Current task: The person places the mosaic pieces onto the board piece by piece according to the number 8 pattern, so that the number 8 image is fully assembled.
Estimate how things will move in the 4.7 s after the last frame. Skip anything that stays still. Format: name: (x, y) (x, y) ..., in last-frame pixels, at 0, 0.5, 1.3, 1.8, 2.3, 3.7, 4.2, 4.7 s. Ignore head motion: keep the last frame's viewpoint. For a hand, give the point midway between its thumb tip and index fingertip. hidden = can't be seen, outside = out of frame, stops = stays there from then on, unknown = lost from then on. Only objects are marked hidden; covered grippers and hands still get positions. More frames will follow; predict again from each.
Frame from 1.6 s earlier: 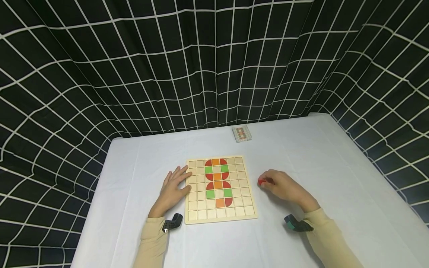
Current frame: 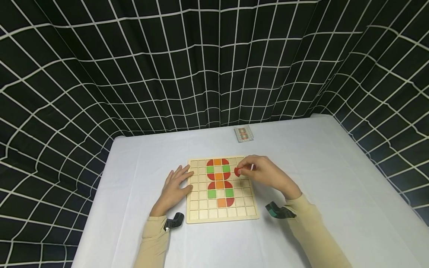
red quarter-circle mosaic piece: (237, 171) (229, 173) (218, 184) (215, 191) (212, 199) stops
right hand: (243, 172) (236, 174) (224, 183) (220, 189) (218, 197) (220, 196) (229, 183) unknown

